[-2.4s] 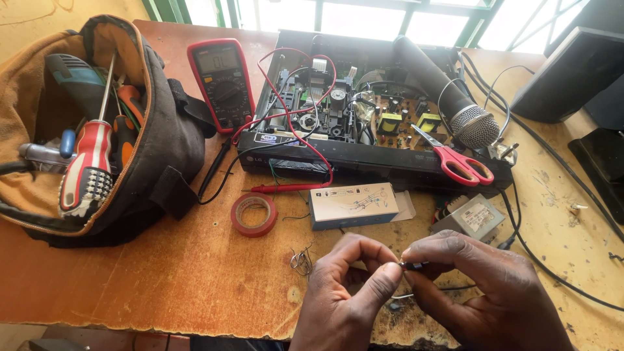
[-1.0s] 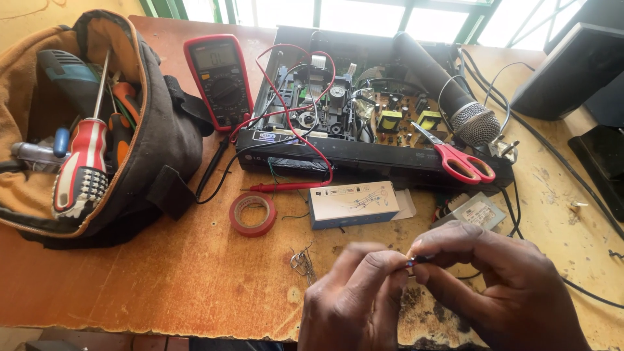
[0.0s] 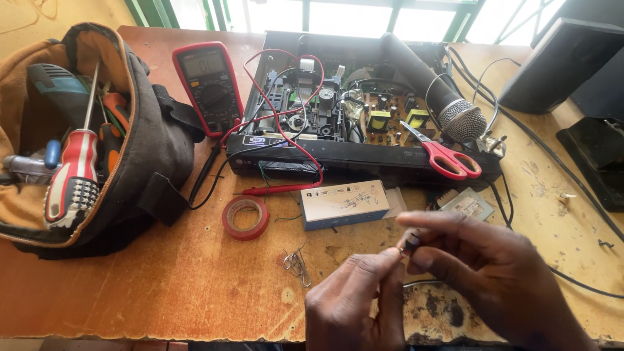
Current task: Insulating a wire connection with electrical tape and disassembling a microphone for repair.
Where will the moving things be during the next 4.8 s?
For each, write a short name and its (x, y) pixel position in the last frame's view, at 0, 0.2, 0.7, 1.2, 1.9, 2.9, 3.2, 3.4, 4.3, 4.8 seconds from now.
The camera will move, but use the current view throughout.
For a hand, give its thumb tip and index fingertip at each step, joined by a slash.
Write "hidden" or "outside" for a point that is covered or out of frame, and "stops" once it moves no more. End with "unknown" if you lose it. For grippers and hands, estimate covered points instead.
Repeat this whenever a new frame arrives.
audio cable with jack plug: (409, 245) (395, 228) (328, 227) (285, 217) (309, 239) (386, 239) (383, 228) (385, 220) (384, 220) (385, 225)
left hand: (399, 261)/(402, 254) (393, 253)/(385, 234) (346, 251)/(332, 234) (306, 227)/(289, 216) (499, 188)/(472, 202) (383, 245)/(385, 232) (379, 230)/(378, 225) (386, 229)/(374, 211) (375, 222)/(374, 217) (379, 225)/(379, 222)
right hand: (423, 261)/(407, 219) (492, 216)/(470, 186) (496, 252)/(493, 225) (538, 211)/(533, 200) (495, 185)/(492, 179) (421, 247)/(417, 229) (406, 240)/(403, 221) (410, 230)/(406, 210) (397, 236)/(395, 210) (394, 232)/(391, 215)

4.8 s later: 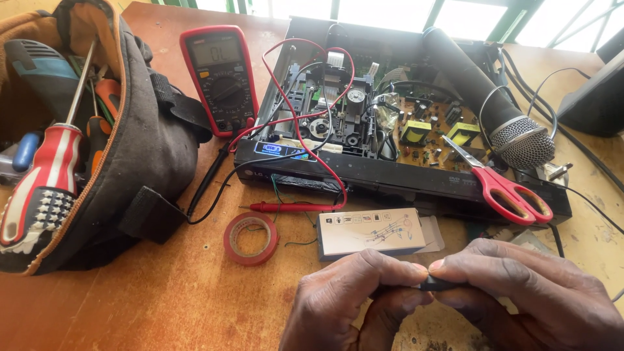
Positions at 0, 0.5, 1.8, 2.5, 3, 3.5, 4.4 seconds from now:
audio cable with jack plug: (430, 283) (434, 282) (368, 241) (404, 180) (428, 174) (461, 165) (435, 175)
red multimeter probe: (288, 207) (288, 207) (288, 207) (320, 179) (360, 186) (471, 202) (462, 227)
black multimeter probe: (209, 178) (209, 178) (209, 178) (209, 178) (209, 178) (201, 160) (173, 92)
left hand: (426, 287)/(423, 279) (417, 281)/(424, 282) (282, 237)/(281, 211) (306, 197)/(321, 182) (357, 204)/(360, 196) (218, 127)/(231, 132) (194, 127)/(211, 85)
right hand: (439, 291)/(436, 265) (441, 298)/(436, 270) (400, 264)/(382, 241) (425, 219)/(422, 196) (403, 216)/(390, 232) (494, 206)/(479, 228) (462, 232)/(453, 234)

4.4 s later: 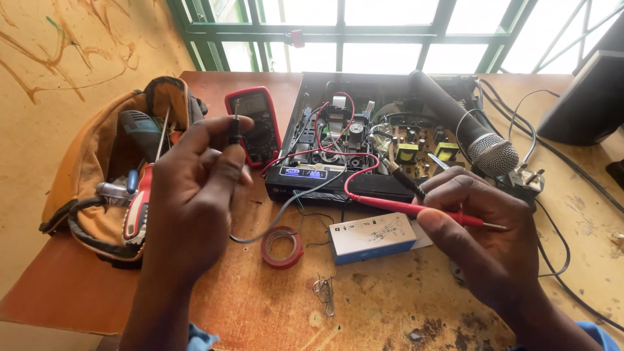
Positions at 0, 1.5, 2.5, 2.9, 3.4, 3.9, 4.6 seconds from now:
audio cable with jack plug: (403, 177) (379, 209) (357, 193) (372, 207) (382, 214) stops
red multimeter probe: (424, 212) (400, 225) (436, 206) (420, 201) (400, 217) (402, 221) (407, 222)
black multimeter probe: (234, 137) (343, 214) (331, 204) hidden hidden hidden hidden
left hand: (246, 156)/(255, 130) (378, 217)/(382, 205) (364, 199)/(362, 192) (379, 213)/(371, 208) (383, 208)/(373, 215) (380, 207)/(369, 226) (388, 212)/(373, 221)
right hand: (422, 213)/(421, 218) (392, 226)/(390, 241) (436, 207)/(445, 220) (416, 216)/(403, 194) (389, 220)/(393, 203) (395, 217)/(389, 204) (398, 220)/(392, 199)

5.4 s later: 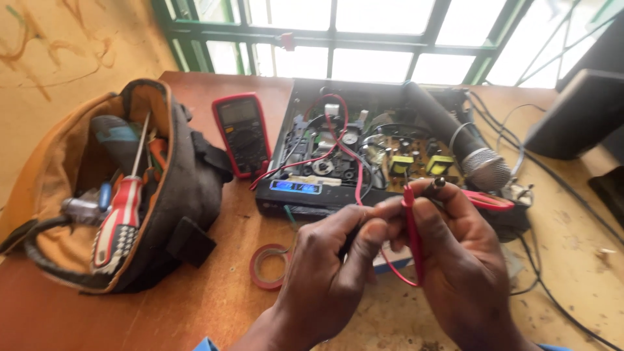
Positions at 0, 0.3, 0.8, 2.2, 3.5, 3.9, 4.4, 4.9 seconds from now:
audio cable with jack plug: (438, 185) (428, 167) hidden hidden hidden hidden hidden hidden
red multimeter probe: (412, 229) (400, 197) (233, 116) (264, 145) stops
black multimeter probe: (348, 244) (357, 234) hidden (237, 211) stops
red-handled scissors: (483, 200) (483, 200) (483, 200) (492, 202) (151, 130) (132, 172) (125, 154) (125, 154)
roll of red electrical tape: (270, 266) (270, 266) (270, 266) (270, 266) (270, 266) (270, 266) (239, 231) (195, 182)
black microphone body: (441, 119) (441, 119) (441, 119) (480, 36) (351, 143) (324, 168) (293, 181) (321, 159)
silver mesh microphone grille: (486, 170) (486, 170) (486, 170) (491, 124) (428, 218) (408, 243) (359, 282) (412, 216)
left hand: (384, 223)/(403, 205) (394, 236)/(398, 226) (233, 158)/(230, 126) (491, 225)/(480, 201) (152, 141)/(160, 115) (104, 175)/(151, 166) (267, 286)/(275, 269) (185, 210)/(175, 187)
right hand: (424, 207)/(412, 192) (423, 188)/(410, 173) unknown

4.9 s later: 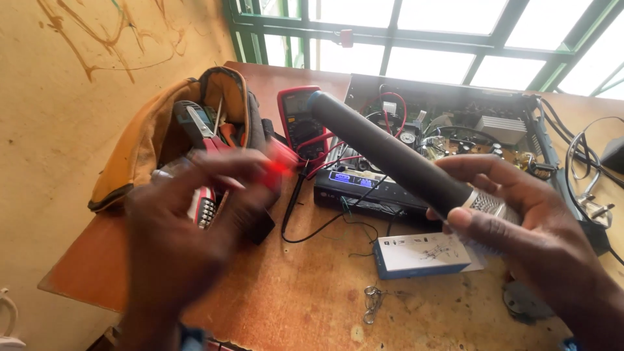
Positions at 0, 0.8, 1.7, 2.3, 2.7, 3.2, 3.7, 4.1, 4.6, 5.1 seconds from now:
roll of red electrical tape: (276, 164) (228, 144) stops
black microphone body: (388, 154) (398, 172) (362, 228) (348, 227) (348, 227) (349, 230) (349, 233) (350, 232) (353, 234) (388, 225)
silver mesh microphone grille: (489, 219) (512, 200) (486, 212) (473, 211) (473, 215) (481, 214) (477, 218) (484, 216) (533, 201) (536, 176)
microphone capsule with yellow band: hidden hidden hidden hidden hidden hidden hidden hidden (470, 213) (483, 212)
left hand: (272, 188)/(267, 166) (375, 213)/(407, 160) (430, 200)/(432, 211) (407, 230)/(409, 216) (398, 223)/(413, 214) (397, 224)/(416, 216) (402, 224)/(417, 218) (403, 220)/(417, 216) (414, 231)/(413, 217) (492, 242)/(444, 212)
right hand: (453, 222)/(433, 175) (483, 194)/(466, 176) (481, 177)/(498, 226) (477, 243)/(460, 176) (469, 216)/(441, 199) (463, 240)/(451, 203) (457, 237)/(446, 199) (466, 244)/(457, 209) (524, 244)/(522, 191) (518, 209)/(511, 163)

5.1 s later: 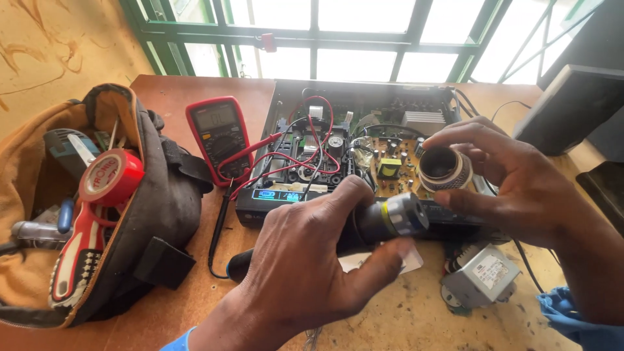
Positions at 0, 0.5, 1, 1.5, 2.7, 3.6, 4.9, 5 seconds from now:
black microphone body: (307, 244) (302, 250) (294, 247) (308, 240) (311, 274) (326, 275) (298, 255) (305, 254)
silver mesh microphone grille: (446, 170) (431, 171) (382, 181) stops
microphone capsule with yellow band: (400, 215) (396, 210) (400, 216) (444, 191) hidden (484, 306) hidden hidden
left hand: (409, 248)/(365, 220) (388, 240)/(364, 218) (390, 248)/(369, 219) (380, 255)/(361, 224) (360, 307)/(358, 265) (352, 310)/(362, 281) (345, 260)/(349, 234) (353, 264)/(349, 233)
right hand: (439, 202)/(429, 156) (431, 194)/(406, 154) (397, 232)/(390, 211) (454, 217)/(447, 176) (390, 283)/(401, 285) (411, 333)/(418, 297) (399, 260)/(392, 253) (422, 258)/(413, 242)

